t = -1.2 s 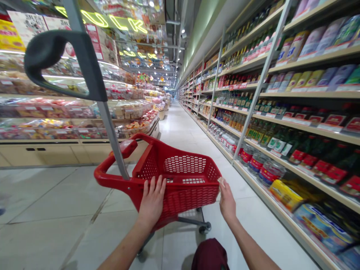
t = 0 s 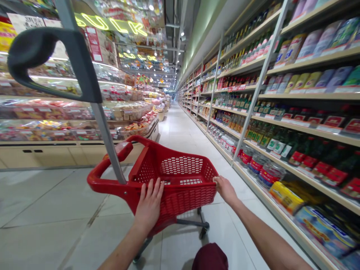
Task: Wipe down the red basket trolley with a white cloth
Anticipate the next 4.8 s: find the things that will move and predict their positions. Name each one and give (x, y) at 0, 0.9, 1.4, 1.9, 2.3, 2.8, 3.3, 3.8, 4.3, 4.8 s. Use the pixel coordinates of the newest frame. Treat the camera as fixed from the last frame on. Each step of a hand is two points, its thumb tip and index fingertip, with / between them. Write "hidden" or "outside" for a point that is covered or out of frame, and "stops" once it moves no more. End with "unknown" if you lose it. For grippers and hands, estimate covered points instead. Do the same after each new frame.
red basket trolley: (168, 187) (168, 190) (168, 191) (166, 190) (166, 187) (165, 189) (162, 192) (167, 189) (166, 192) (166, 193)
white cloth: (215, 180) (206, 180) (201, 180) (171, 182) (162, 183) (154, 195) (133, 193) (107, 180) (129, 189) (134, 220)
left hand: (157, 200)/(163, 183) (159, 200)/(164, 183) (158, 201)/(163, 184) (150, 202)/(154, 183) (140, 205)/(145, 185) (146, 197)/(146, 194) (124, 194)/(139, 190) (99, 207)/(117, 179) (99, 202)/(115, 178) (96, 203)/(113, 180)
right hand: (219, 189)/(213, 181) (204, 187)/(198, 179) (200, 186)/(194, 178) (181, 190)/(172, 181) (173, 189)/(166, 179) (161, 192)/(161, 185) (138, 198)/(127, 185) (117, 183)/(104, 182) (138, 206)/(125, 202) (141, 217)/(130, 215)

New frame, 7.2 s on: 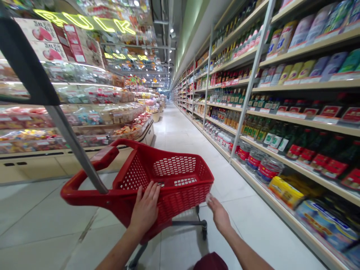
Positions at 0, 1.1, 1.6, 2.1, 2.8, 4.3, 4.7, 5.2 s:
red basket trolley: (157, 189) (157, 195) (155, 195) (154, 198) (154, 198) (150, 198) (151, 201) (137, 199)
white cloth: (209, 199) (185, 214) (163, 189) (150, 220) (112, 220) (103, 191) (144, 185) (169, 179)
left hand: (155, 202)/(160, 187) (143, 209)/(150, 190) (135, 216)/(142, 194) (114, 223)/(125, 198) (81, 220)/(83, 191) (76, 228)/(86, 199) (99, 217)/(103, 210) (118, 195)/(119, 181)
right hand: (215, 200)/(207, 193) (190, 212)/(179, 208) (174, 210)/(164, 204) (156, 218)/(146, 217) (117, 225)/(105, 222) (113, 201)/(99, 198) (154, 191)/(142, 184) (180, 195)/(171, 181)

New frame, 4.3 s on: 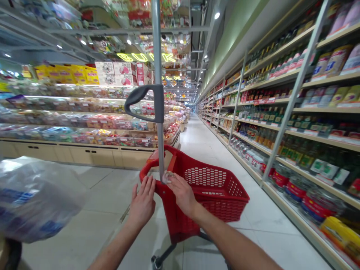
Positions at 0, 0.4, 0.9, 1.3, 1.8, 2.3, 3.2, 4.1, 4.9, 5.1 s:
red basket trolley: (196, 194) (200, 194) (188, 190) (193, 191) (196, 191) (196, 188) (192, 186) (191, 182) stops
white cloth: (168, 178) (189, 182) (211, 181) (218, 183) (222, 177) (206, 184) (199, 178) (183, 178) (203, 175) (189, 175)
left hand: (150, 199)/(155, 181) (167, 195)/(168, 191) (177, 183)/(175, 174) (190, 187)/(185, 176) (188, 187)/(183, 175) (206, 189)/(206, 175) (196, 185)/(201, 176) (184, 180)/(188, 174) (203, 185)/(208, 179) (192, 180)/(197, 175)
right hand: (173, 187)/(165, 182) (196, 189)/(188, 181) (221, 197)/(213, 184) (229, 188)/(218, 179) (224, 190)/(213, 180) (214, 179)/(213, 165) (213, 180)/(211, 166) (216, 183)/(215, 169) (231, 178)/(227, 169) (222, 176)/(217, 167)

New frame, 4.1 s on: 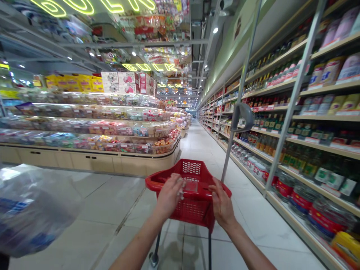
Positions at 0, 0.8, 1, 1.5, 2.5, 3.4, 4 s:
white cloth: (181, 187) (201, 184) (187, 184) (194, 187) (196, 184) (196, 180) (165, 177)
left hand: (182, 190)/(186, 183) (201, 195)/(206, 188) (190, 190)/(195, 184) (183, 192)/(190, 187) (197, 192)/(204, 185) (189, 192)/(196, 187) (172, 188)/(178, 181)
right hand: (214, 193)/(213, 179) (230, 188)/(226, 178) (220, 186)/(216, 176) (216, 183)/(216, 172) (220, 184)/(219, 172) (216, 186)/(214, 175) (216, 187)/(213, 177)

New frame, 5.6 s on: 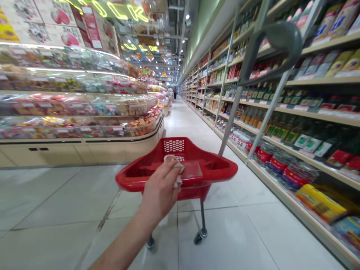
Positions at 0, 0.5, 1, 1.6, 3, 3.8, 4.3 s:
red basket trolley: (177, 173) (179, 226) (176, 228) outside outside (184, 256) (181, 263)
white cloth: (175, 168) (145, 231) (110, 234) (212, 235) outside (324, 253) (309, 237)
left hand: (175, 179)/(181, 170) (156, 234)/(169, 213) (137, 247)/(148, 220) outside/(211, 210) outside (183, 254)/(180, 236) (196, 262)/(190, 251)

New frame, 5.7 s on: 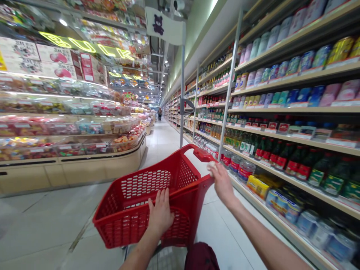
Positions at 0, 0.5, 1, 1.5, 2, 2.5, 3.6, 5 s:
white cloth: (211, 168) (193, 211) (208, 188) (213, 173) (199, 199) (199, 198) (180, 185) (204, 173)
left hand: (168, 214)/(167, 190) (169, 215)/(168, 190) (166, 216)/(168, 191) (164, 219)/(166, 193) (164, 215)/(168, 192) (162, 217)/(166, 193) (150, 222)/(156, 197) (134, 224)/(141, 204)
right hand: (212, 177)/(205, 171) (202, 212)/(195, 206) (215, 200)/(209, 189) (219, 184)/(216, 173) (210, 202)/(202, 194) (213, 202)/(202, 194) (191, 185)/(184, 183) (208, 173)/(204, 170)

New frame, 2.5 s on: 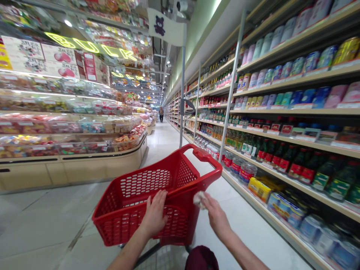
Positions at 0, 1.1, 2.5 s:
white cloth: (199, 199) (180, 185) (204, 174)
left hand: (161, 216)/(166, 193) (149, 221)/(155, 196) (133, 223)/(140, 202)
right hand: (213, 204)/(203, 195) (192, 186)/(184, 183) (209, 174)/(205, 170)

